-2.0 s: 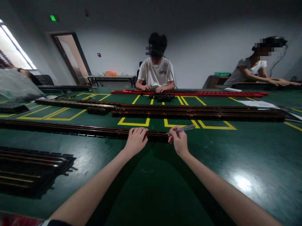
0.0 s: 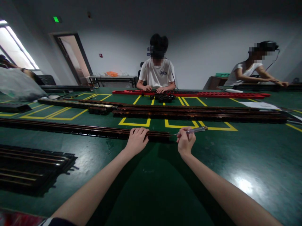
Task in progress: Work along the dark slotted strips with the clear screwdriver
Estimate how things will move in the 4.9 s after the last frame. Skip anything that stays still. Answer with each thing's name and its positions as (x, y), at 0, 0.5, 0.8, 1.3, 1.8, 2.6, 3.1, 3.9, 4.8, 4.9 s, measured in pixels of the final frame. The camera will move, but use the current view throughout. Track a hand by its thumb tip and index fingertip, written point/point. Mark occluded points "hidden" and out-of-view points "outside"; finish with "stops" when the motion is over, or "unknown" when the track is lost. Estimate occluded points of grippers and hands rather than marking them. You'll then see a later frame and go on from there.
clear-handled screwdriver: (192, 132) (195, 133) (175, 137) (165, 139) (168, 138) (169, 139) (166, 140) (166, 140) (166, 142) (169, 139)
long dark slotted strip with copper rails: (83, 130) (82, 130) (81, 130) (77, 130) (82, 130) (99, 131) (101, 131) (108, 132) (118, 133) (124, 133)

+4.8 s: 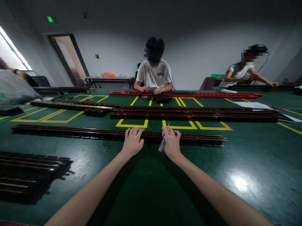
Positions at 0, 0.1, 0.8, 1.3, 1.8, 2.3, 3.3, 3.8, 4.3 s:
long dark slotted strip with copper rails: (115, 135) (121, 135) (122, 135) (126, 136) (133, 136) (135, 136) (149, 137) (151, 137) (162, 139)

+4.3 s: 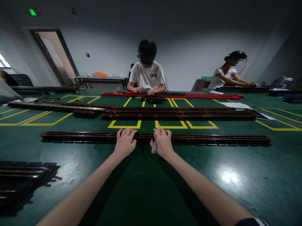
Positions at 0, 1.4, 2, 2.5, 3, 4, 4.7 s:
long dark slotted strip with copper rails: (155, 139) (181, 140) (194, 139) (196, 140) (205, 140) (212, 140) (210, 140)
left hand: (134, 138)/(137, 132) (133, 139)/(138, 132) (133, 138)/(137, 131) (133, 138)/(137, 131) (134, 138)/(138, 131) (133, 138)/(137, 131) (122, 131)/(127, 127)
right hand: (154, 140)/(154, 138) (156, 141)/(152, 137) (161, 139)/(156, 135) (160, 139)/(157, 137) (156, 140)/(155, 137) (161, 139)/(154, 137) (155, 139)/(152, 138)

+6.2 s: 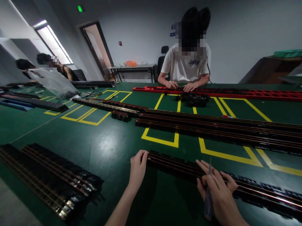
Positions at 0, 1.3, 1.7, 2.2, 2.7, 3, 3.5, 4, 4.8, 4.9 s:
clear-handled screwdriver: (209, 196) (187, 141) (173, 144) (173, 145) (172, 147) (172, 147) (172, 148) (175, 148) (171, 143) (170, 143)
long dark slotted strip with copper rails: (241, 186) (224, 184) (219, 180) (219, 181) (220, 183) (220, 183) (224, 185) (229, 186) (221, 175) (219, 174)
left hand: (147, 152)/(149, 157) (148, 148)/(148, 158) (147, 148)/(148, 158) (147, 149)/(147, 158) (147, 149)/(148, 157) (147, 149)/(147, 158) (147, 148)/(147, 158) (147, 148)/(147, 158) (138, 142)/(137, 150) (135, 141)/(134, 149)
right hand: (201, 179)/(202, 184) (172, 142)/(170, 149) (162, 147)/(163, 147) (166, 144)/(164, 148) (164, 146)/(162, 150) (165, 146)/(163, 151) (165, 147)/(163, 151) (166, 148)/(164, 151) (163, 143)/(161, 146) (162, 142)/(160, 146)

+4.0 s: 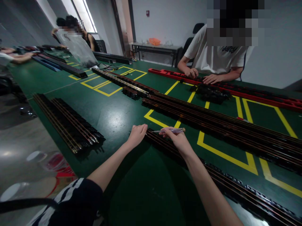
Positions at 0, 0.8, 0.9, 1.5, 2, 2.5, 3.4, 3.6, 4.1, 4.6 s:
clear-handled screwdriver: (171, 131) (169, 126) (168, 125) (168, 124) (168, 125) (168, 125) (174, 126) (175, 127) (178, 129) (180, 129)
long dark slotted strip with copper rails: (212, 176) (209, 167) (207, 165) (203, 163) (203, 163) (203, 163) (204, 164) stops
left hand: (147, 126)/(144, 133) (140, 118)/(138, 125) (138, 117)/(135, 123) (137, 119)/(139, 120) (137, 119)/(139, 118) (144, 124)/(148, 123) stops
right hand: (163, 128)/(161, 131) (162, 123)/(159, 126) (161, 122)/(159, 126) (160, 121)/(159, 126) (161, 122)/(159, 126) (161, 122)/(159, 125) (166, 122)/(165, 127) (167, 123)/(166, 128) (171, 125)/(169, 130) (173, 126)/(170, 131)

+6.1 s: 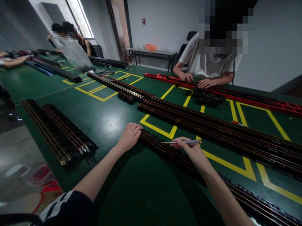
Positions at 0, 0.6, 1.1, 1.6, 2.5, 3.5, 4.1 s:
clear-handled screwdriver: (185, 143) (188, 142) (188, 143) (190, 143) (191, 142) (166, 124) (167, 129)
long dark slotted strip with copper rails: (207, 176) (212, 176) (212, 179) (213, 178) (214, 180) (201, 167) (202, 166)
right hand: (176, 139)/(172, 143) (179, 139)/(177, 143) (180, 139)/(178, 143) (182, 139)/(180, 143) (182, 138)/(180, 143) (161, 122)/(160, 126) (159, 127)/(157, 130)

